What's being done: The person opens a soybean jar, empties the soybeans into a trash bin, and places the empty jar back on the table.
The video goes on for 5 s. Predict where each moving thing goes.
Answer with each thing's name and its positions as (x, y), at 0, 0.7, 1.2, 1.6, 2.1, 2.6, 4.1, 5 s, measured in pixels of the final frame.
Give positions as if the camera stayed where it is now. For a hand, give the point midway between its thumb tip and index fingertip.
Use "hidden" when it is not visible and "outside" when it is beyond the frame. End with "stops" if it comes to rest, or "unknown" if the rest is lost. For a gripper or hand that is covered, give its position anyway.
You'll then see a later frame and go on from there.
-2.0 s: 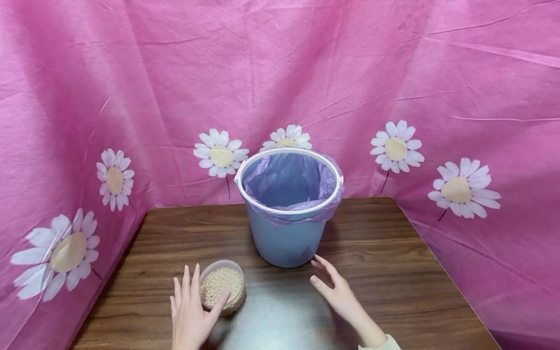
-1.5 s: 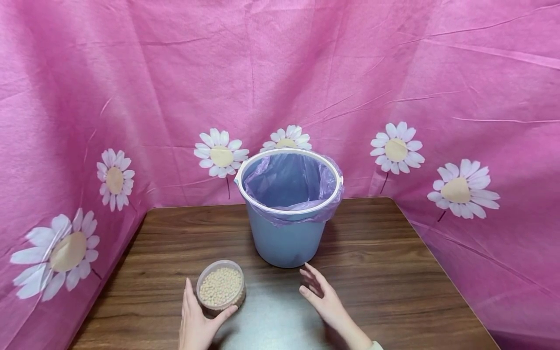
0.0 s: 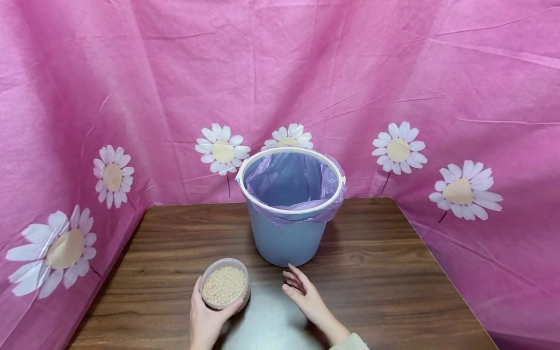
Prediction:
clear plastic soybean jar: (227, 288) (240, 283) (257, 283) (267, 282) (269, 284) (271, 284) (268, 280) (276, 289)
round clear plastic lid: (224, 282) (239, 277) (256, 277) (266, 276) (269, 278) (271, 278) (267, 274) (275, 280)
bunch of yellow soybeans: (225, 286) (239, 280) (256, 280) (266, 280) (269, 282) (270, 282) (266, 278) (275, 285)
left hand: (224, 292) (237, 285) (254, 286) (264, 286) (269, 288) (272, 288) (267, 283) (273, 289)
right hand: (291, 279) (288, 274) (280, 280) (281, 281) (281, 285) (283, 285) (287, 280) (287, 282)

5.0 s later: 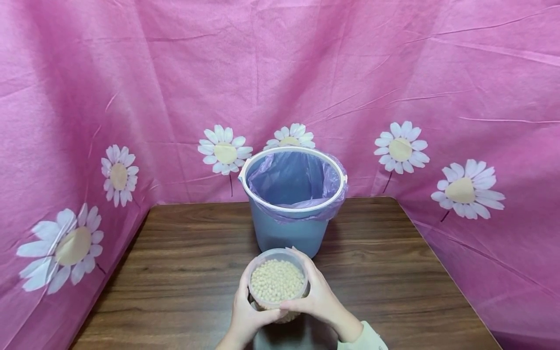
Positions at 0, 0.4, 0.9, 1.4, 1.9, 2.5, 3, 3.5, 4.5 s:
clear plastic soybean jar: (278, 286) (277, 283) (270, 275) (275, 277) (279, 282) (279, 288) (274, 284) (261, 276) (237, 258)
round clear plastic lid: (277, 277) (276, 274) (269, 268) (275, 272) (279, 275) (283, 271) (303, 258) (317, 265) (316, 285)
bunch of yellow soybeans: (277, 282) (275, 279) (269, 273) (275, 275) (279, 280) (279, 285) (273, 282) (260, 273) (236, 256)
left hand: (275, 286) (274, 284) (267, 280) (274, 282) (277, 283) (280, 287) (272, 286) (258, 279) (234, 260)
right hand: (289, 279) (293, 275) (284, 276) (287, 276) (290, 278) (295, 273) (316, 264) (330, 270) (327, 287)

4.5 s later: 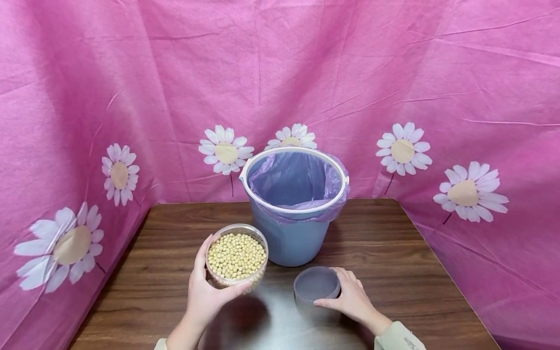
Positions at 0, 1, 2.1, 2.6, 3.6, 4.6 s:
clear plastic soybean jar: (237, 259) (225, 228) (226, 202) (228, 195) (232, 181) (243, 169)
bunch of yellow soybeans: (236, 257) (225, 226) (226, 200) (227, 194) (230, 182) (243, 171)
left hand: (234, 261) (222, 228) (223, 196) (227, 188) (233, 172) (249, 155)
right hand: (328, 289) (331, 304) (337, 252) (349, 214) (349, 166) (339, 171)

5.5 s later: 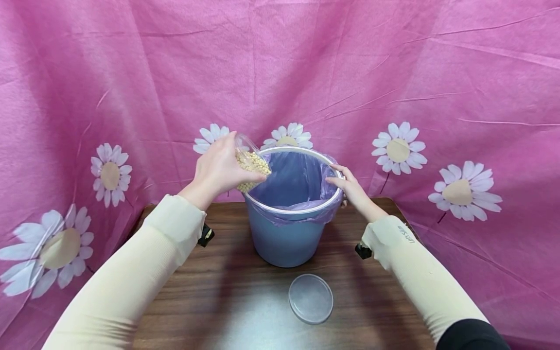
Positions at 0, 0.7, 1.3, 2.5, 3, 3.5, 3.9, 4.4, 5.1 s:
bunch of yellow soybeans: (250, 168) (257, 167) (262, 168) (262, 167) (261, 165) (262, 165) (264, 166) stops

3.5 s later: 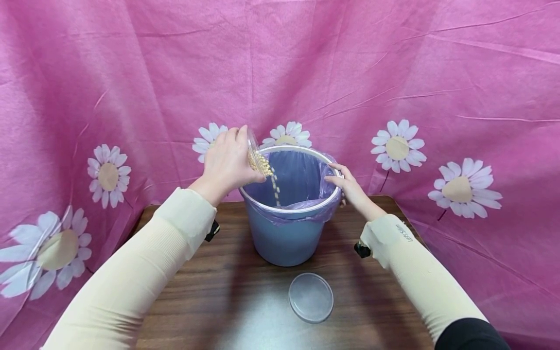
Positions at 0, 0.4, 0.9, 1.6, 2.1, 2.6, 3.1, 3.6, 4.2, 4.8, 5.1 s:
clear plastic soybean jar: (242, 157) (243, 157) (242, 156) (243, 156) (247, 156) (251, 159) (252, 159) (255, 159) (259, 159) (261, 160) (262, 164)
bunch of yellow soybeans: (260, 164) (262, 165) (260, 166) (262, 169) (263, 169) (264, 172) (266, 175) (270, 177) (272, 184) (271, 184) (268, 186)
left hand: (260, 153) (260, 152) (257, 151) (260, 153) (263, 154) (265, 156) (267, 154) (272, 153) (275, 151) (281, 154) (282, 160)

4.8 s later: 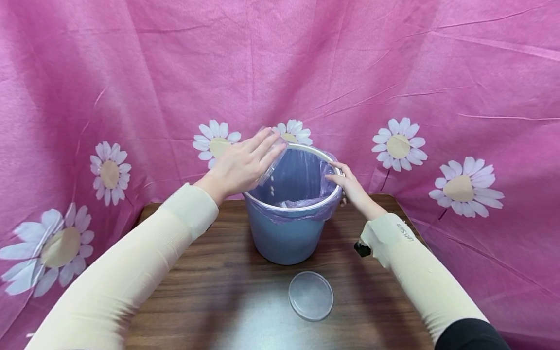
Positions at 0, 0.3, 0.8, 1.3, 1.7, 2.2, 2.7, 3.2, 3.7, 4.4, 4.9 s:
clear plastic soybean jar: (261, 158) (262, 162) (263, 163) (261, 163) (263, 160) (264, 152) (267, 163) (271, 168) (269, 166) (267, 165) (264, 165)
left hand: (281, 152) (282, 158) (284, 158) (283, 159) (282, 156) (283, 145) (288, 162) (292, 165) (291, 164) (287, 163) (273, 166)

